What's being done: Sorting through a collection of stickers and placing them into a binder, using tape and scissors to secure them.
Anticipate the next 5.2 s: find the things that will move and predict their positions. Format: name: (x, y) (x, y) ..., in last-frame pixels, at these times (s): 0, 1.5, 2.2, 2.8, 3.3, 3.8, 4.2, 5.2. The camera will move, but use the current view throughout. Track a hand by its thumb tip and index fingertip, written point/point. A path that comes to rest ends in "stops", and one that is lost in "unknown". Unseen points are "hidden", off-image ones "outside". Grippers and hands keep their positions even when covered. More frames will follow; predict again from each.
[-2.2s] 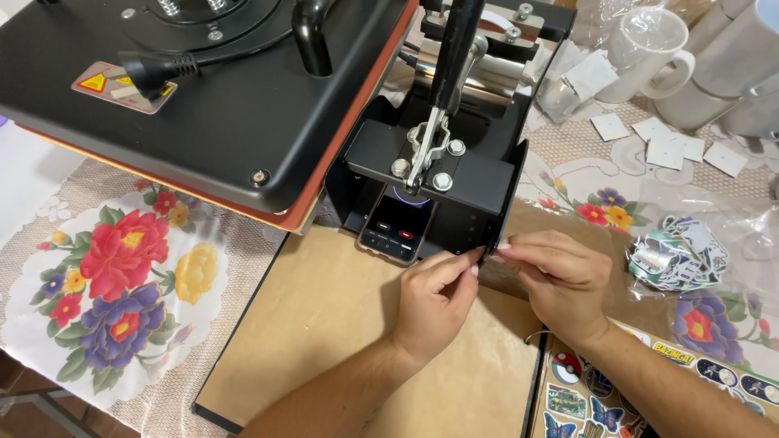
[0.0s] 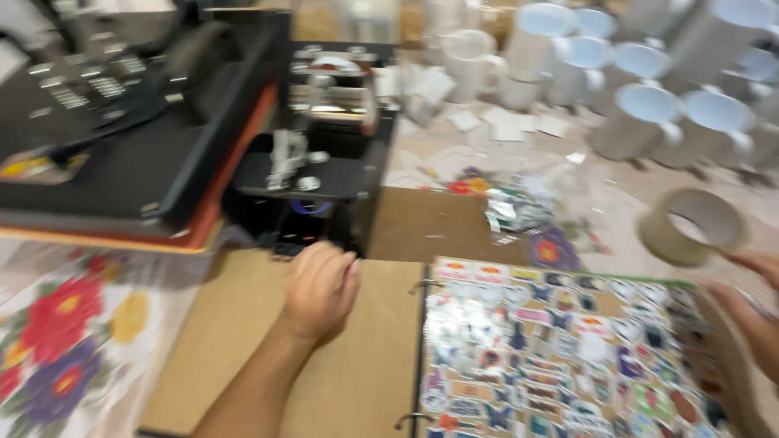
roll of clear packing tape: (691, 227) (608, 336) (619, 358) (609, 365) (577, 388) (574, 359) (525, 346) (529, 362)
black-handled scissors: hidden outside outside outside outside outside outside (743, 376)
left hand: (355, 266)/(352, 260) (623, 373)/(619, 297) (653, 367)/(715, 354) (639, 341)/(650, 341) (667, 392)/(667, 381) (622, 346)/(630, 337) (574, 311)/(583, 305) (566, 298)/(586, 313)
right hand: (716, 285)/(728, 255) (684, 423)/outside (683, 416)/(690, 332) (677, 400)/(652, 324) (604, 394)/(598, 407) (631, 393)/(605, 389) outside outside/(716, 421)

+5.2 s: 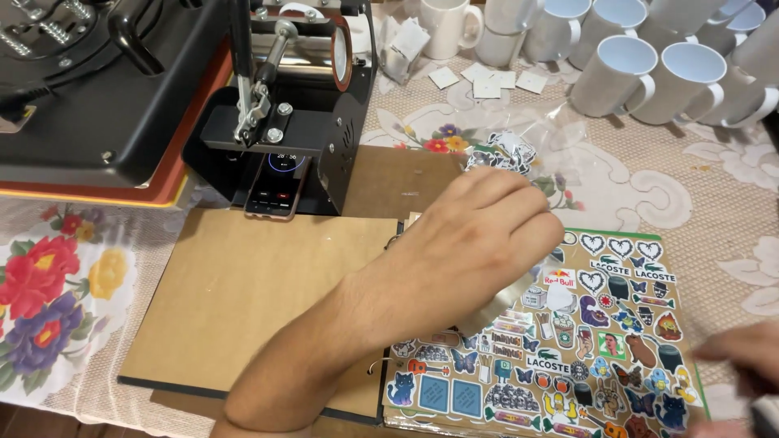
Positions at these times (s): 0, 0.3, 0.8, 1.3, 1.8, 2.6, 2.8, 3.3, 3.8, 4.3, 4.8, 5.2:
roll of clear packing tape: (493, 307) (495, 308) (494, 311) (497, 310) (487, 288) (487, 288) (487, 288) (491, 286) (490, 285) (504, 279) stops
black-handled scissors: (690, 312) (659, 323) (643, 319) (635, 319) (634, 312) (634, 310) (633, 312) (626, 309) (688, 354) (625, 286) (624, 257) (624, 254)
small strip of clear tape: hidden hidden hidden hidden (464, 150) (443, 152) (390, 173) stops
left hand: (515, 233)/(531, 246) (522, 237)/(533, 244) (535, 235)/(532, 243) (521, 232)/(531, 244) (451, 147)/(445, 155) (431, 154)/(440, 153) (508, 259)/(544, 217) (527, 259)/(534, 256) (539, 240)/(532, 239) (538, 232)/(530, 231) (541, 224)/(533, 228) (544, 226)/(538, 229)
right hand: outside/(669, 360) (650, 419)/(645, 336) (618, 357)/(622, 327) (624, 355)/(619, 332) (630, 345)/(626, 321) (636, 342)/(630, 318) (639, 336)/(635, 316) (652, 335)/(637, 311) (649, 428)/(671, 366) (605, 345)/(634, 302) (626, 322)/(621, 265) (627, 317)/(617, 262)

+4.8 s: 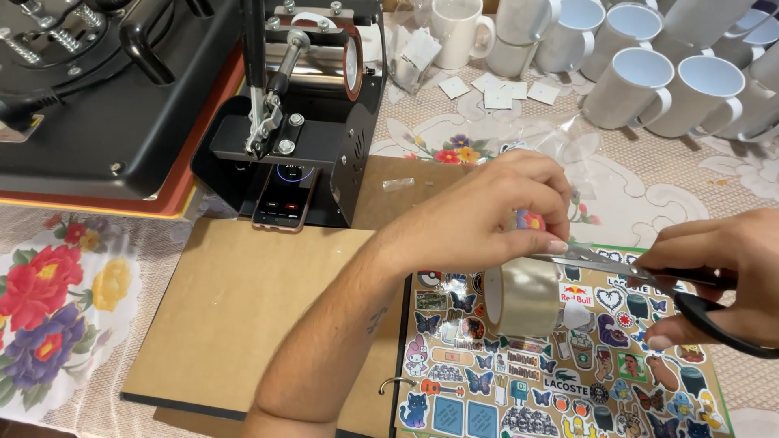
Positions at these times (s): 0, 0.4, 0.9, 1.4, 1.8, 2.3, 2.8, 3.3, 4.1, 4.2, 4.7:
roll of clear packing tape: (522, 296) (525, 296) (525, 297) (523, 298) (532, 308) (529, 304) (533, 307) (534, 307) (499, 309) (498, 305) (521, 311)
black-handled scissors: (645, 276) (647, 272) (646, 276) (636, 271) outside (748, 309) outside stops
small strip of clear tape: hidden hidden hidden (600, 186) (597, 201) (595, 199) (594, 200) (593, 189) (618, 207) (621, 210) (640, 224)
left hand: (564, 245)/(554, 249) (567, 247)/(560, 250) (568, 246)/(563, 247) (540, 271)/(596, 170) (537, 264)/(594, 190) (540, 262)/(592, 191) (546, 267)/(597, 192) (549, 271)/(597, 183) (573, 325)/(639, 277) (586, 323)/(661, 270) (593, 296)/(634, 221)
right hand: (646, 342)/(639, 282) (647, 338)/(635, 280) (650, 336)/(636, 286) (634, 309)/(641, 273) (727, 288)/(762, 232) (730, 306)/(747, 281) (567, 266)/(582, 253) (590, 203)/(578, 202) (403, 190)/(405, 183) (404, 188)/(407, 185) (403, 167)/(411, 167)

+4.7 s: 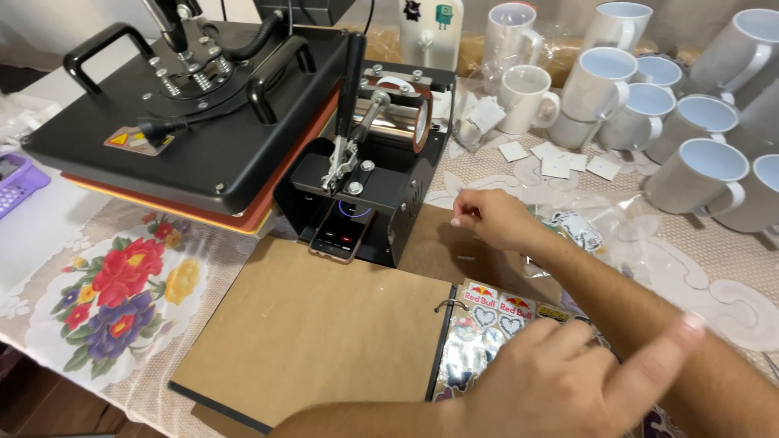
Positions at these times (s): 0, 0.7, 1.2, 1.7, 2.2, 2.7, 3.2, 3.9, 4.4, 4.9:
roll of clear packing tape: (565, 386) (621, 409) (627, 413) (625, 412) (584, 384) (599, 391) outside outside stops
small strip of clear tape: (455, 221) (652, 320) hidden hidden hidden hidden hidden hidden hidden hidden
small strip of clear tape: (694, 320) (661, 281) (666, 283) (657, 275) (613, 235) (562, 201) (649, 367) (687, 420) (715, 427) outside
left hand: (639, 383)/(687, 316) (590, 335)/(656, 289) (607, 336)/(661, 293) (626, 341)/(652, 283) (583, 318)/(613, 248) (574, 314)/(560, 204) (636, 371)/(642, 355) (683, 435)/(680, 386) outside/(691, 394) outside/(710, 426)
right hand: (455, 219)/(463, 220) (643, 332)/(618, 306) (631, 346)/(620, 354) (630, 366)/(603, 358) (564, 394)/(559, 384) outside/(589, 435) (771, 322)/outside (698, 425)/(711, 423) outside outside

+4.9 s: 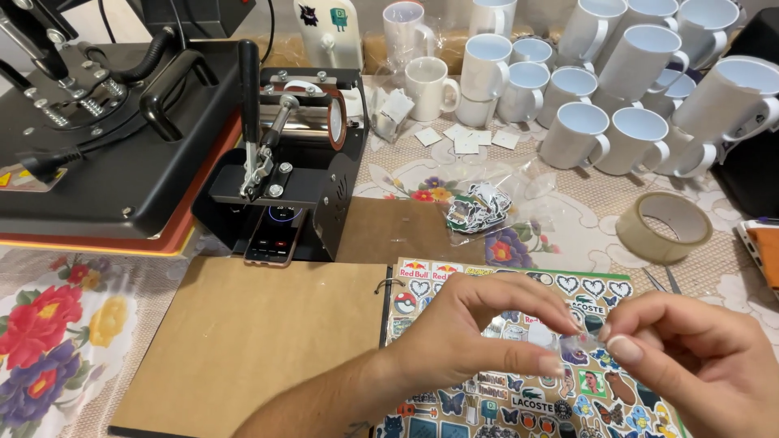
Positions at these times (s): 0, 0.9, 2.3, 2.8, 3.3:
black-handled scissors: (672, 290) (693, 326) (688, 427) (639, 417) (583, 404)
small strip of clear tape: (584, 341) (555, 316) (585, 371) (583, 351) (581, 348)
left hand: (554, 372)/(567, 327) (545, 317)/(541, 311) (565, 372)/(564, 362) (560, 353)/(562, 342) (563, 356)/(559, 348)
right hand: (612, 346)/(608, 344) (699, 355)/(712, 318) (690, 431)/(672, 405) unknown

